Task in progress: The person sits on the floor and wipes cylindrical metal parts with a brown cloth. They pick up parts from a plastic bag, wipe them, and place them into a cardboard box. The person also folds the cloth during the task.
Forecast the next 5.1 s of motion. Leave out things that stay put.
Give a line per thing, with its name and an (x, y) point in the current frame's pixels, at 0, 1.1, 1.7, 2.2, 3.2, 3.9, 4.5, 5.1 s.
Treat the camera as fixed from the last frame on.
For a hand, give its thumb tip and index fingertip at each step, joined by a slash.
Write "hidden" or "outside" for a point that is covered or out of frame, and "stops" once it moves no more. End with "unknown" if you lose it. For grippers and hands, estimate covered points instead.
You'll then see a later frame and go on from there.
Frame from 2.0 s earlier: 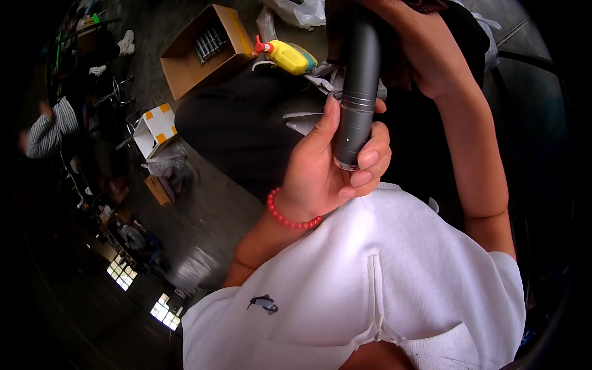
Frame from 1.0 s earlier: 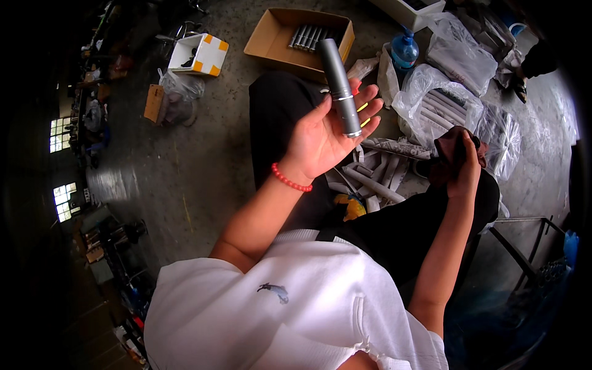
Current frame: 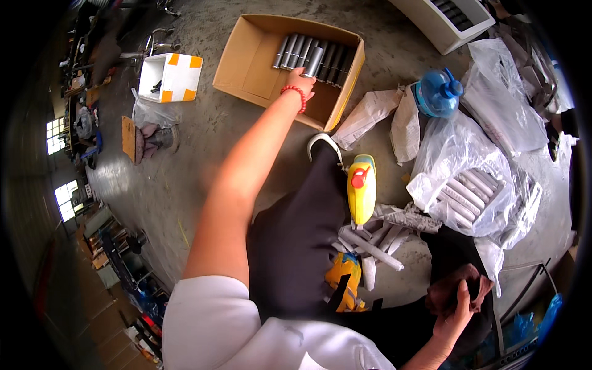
brown cloth: (455, 291) (455, 274) (456, 322) hidden hidden outside outside (399, 368)
left hand: (315, 79)/(307, 70) (340, 99)/(349, 42) unknown
right hand: (464, 286)/(475, 271) (457, 264)/(465, 255) (448, 322)/(466, 306) unknown

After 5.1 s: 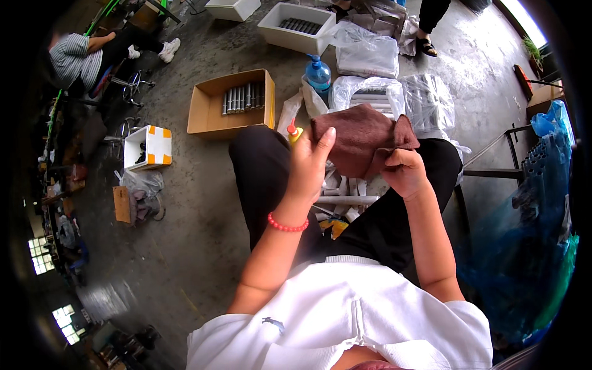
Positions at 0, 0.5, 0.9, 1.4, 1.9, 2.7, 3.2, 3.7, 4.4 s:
brown cloth: (363, 139) (354, 125) (345, 134) (356, 133) (355, 143) (354, 154) (338, 147) (279, 152) (277, 176)
left hand: (331, 130)/(337, 122) (377, 163)/(368, 148) (340, 164)/(336, 155) (340, 132)/(331, 136) (329, 129)/(327, 131) (343, 146)/(342, 145) (283, 111)/(288, 121) (189, 123)/(206, 132) (248, 183)/(246, 169)
right hand: (393, 161)/(374, 126) (379, 129)/(352, 121) (369, 126)/(353, 120) (375, 139)/(351, 128) (368, 142)/(356, 130) (378, 147)/(355, 138) (378, 155)/(375, 151) (373, 135)/(378, 139) (321, 168)/(317, 151)

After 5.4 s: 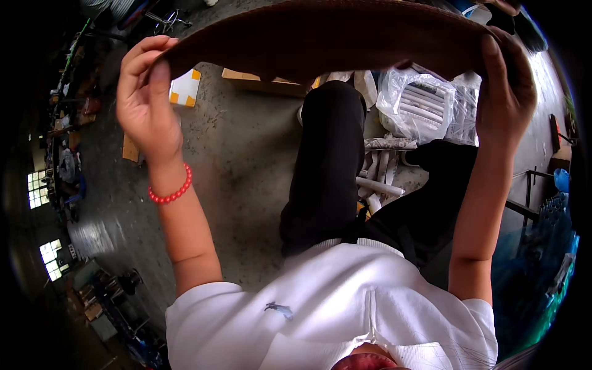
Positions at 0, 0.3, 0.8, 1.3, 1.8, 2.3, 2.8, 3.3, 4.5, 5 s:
brown cloth: (333, 39) (334, 140) (327, 144) (333, 138) (330, 138) (314, 138) (311, 144) (347, 141) (366, 123) (353, 150)
left hand: (160, 62)/(163, 48) (250, 190)/(245, 187) (252, 134)/(257, 134) (272, 130)/(288, 135) (280, 138)/(290, 137) (232, 135)/(236, 132) (282, 153)/(275, 144) (342, 186)/(311, 157) (326, 139)/(328, 116) (328, 146)/(350, 127)
right hand: (489, 46)/(488, 28) (419, 184)/(426, 176) (399, 121)/(397, 124) (386, 122)/(379, 122) (375, 136)/(371, 134) (382, 138)/(393, 131) (354, 176)/(346, 140) (374, 138)/(364, 123) (407, 115)/(395, 85) (398, 125)/(368, 139)

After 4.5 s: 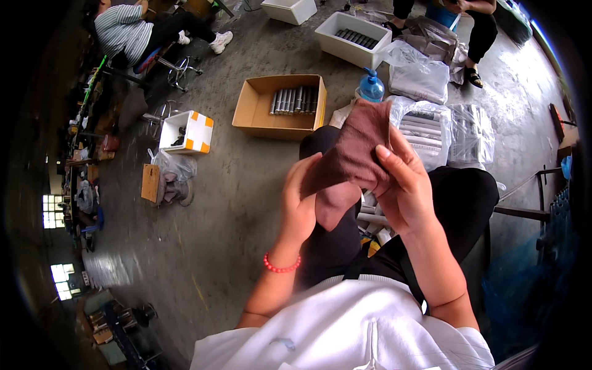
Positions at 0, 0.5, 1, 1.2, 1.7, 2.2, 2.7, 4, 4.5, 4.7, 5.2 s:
brown cloth: (350, 162) (339, 188) (296, 112) (310, 141) (320, 119) (328, 166) (332, 171) (399, 145) (408, 120) (406, 109) (377, 122)
left hand: (317, 180)/(319, 159) (313, 187)/(335, 168) (284, 119)/(308, 98) (294, 130)/(318, 112) (284, 148)/(296, 143) (311, 196)/(310, 203) (316, 203)/(309, 203) (438, 198)/(429, 184) (402, 126)/(396, 108) (373, 79)/(365, 78) (340, 106)/(333, 112)
right hand: (383, 149)/(372, 122) (380, 160)/(357, 176) (346, 111)/(345, 95) (344, 130)/(332, 121) (341, 154)/(342, 149) (350, 184)/(345, 185) (354, 194)/(351, 193) (417, 148)/(397, 136) (432, 118)/(410, 105) (429, 105)/(409, 96) (398, 115)/(379, 114)

